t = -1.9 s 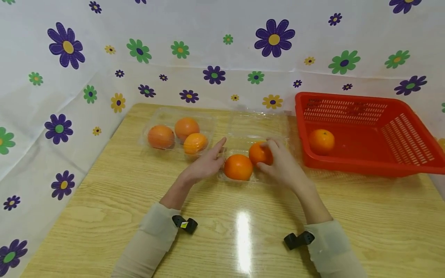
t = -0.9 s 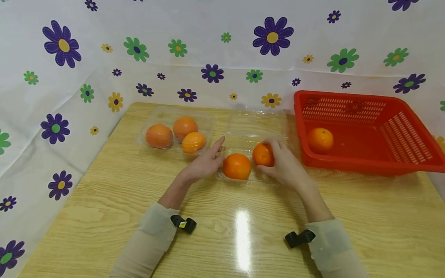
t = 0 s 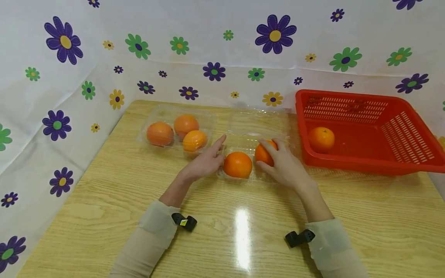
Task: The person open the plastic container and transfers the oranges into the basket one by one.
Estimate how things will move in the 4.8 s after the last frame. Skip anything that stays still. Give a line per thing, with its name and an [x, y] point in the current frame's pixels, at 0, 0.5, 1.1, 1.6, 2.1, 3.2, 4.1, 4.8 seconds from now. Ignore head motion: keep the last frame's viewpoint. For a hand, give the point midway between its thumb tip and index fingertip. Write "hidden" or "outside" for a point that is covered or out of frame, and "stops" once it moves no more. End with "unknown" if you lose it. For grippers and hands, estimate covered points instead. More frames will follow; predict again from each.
orange: [267, 153] [267, 153] [267, 153] [267, 153] [267, 153] [267, 153] [273, 146] [279, 140]
right hand: [249, 150] [249, 151] [248, 152] [248, 152] [248, 151] [249, 152] [255, 145] [263, 139]

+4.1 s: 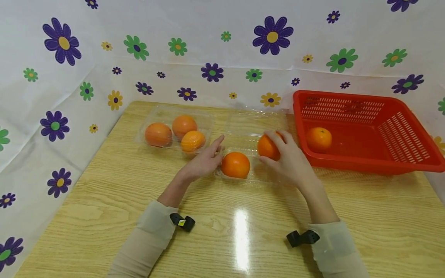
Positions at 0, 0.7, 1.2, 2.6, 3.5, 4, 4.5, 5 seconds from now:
orange: [270, 146] [277, 141] [280, 138] [301, 129] [344, 123] [353, 122] [353, 133] [347, 143]
right hand: [253, 146] [261, 139] [264, 137] [286, 125] [325, 115] [333, 115] [330, 130] [324, 140]

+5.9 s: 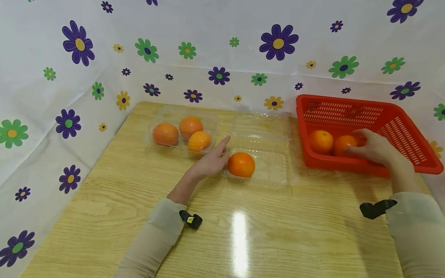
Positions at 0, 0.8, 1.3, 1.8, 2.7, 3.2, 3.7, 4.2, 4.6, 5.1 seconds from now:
orange: [241, 165] [241, 165] [241, 165] [241, 165] [241, 165] [241, 165] [241, 165] [245, 165] [246, 165] [251, 165]
right hand: [334, 140] [325, 125] [304, 131] [285, 138] [253, 152] [239, 155] [233, 160] [238, 162] stops

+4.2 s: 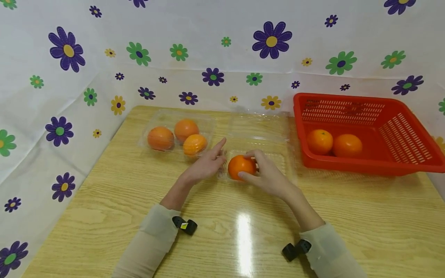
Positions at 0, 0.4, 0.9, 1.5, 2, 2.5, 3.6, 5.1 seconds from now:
orange: [242, 168] [243, 168] [248, 167] [255, 164] [259, 162] [260, 161] [259, 165] [270, 150]
right hand: [234, 164] [232, 164] [233, 164] [239, 160] [245, 161] [248, 160] [242, 163] [252, 150]

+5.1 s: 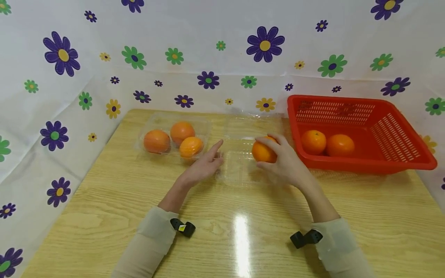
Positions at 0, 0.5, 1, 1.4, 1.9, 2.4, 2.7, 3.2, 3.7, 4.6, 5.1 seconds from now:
orange: [265, 151] [280, 137] [297, 125] [309, 117] [315, 113] [311, 115] [310, 116] [308, 122] [306, 125] [308, 128] [308, 128]
right hand: [247, 151] [261, 137] [277, 125] [290, 115] [295, 111] [293, 114] [293, 115] [290, 122] [289, 126] [292, 116] [292, 116]

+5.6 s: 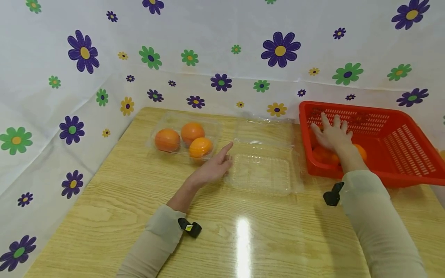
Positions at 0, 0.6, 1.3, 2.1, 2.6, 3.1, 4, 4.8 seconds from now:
right hand: [304, 121] [304, 117] [302, 118] [285, 133] [281, 139] [278, 142] [265, 155] [266, 155]

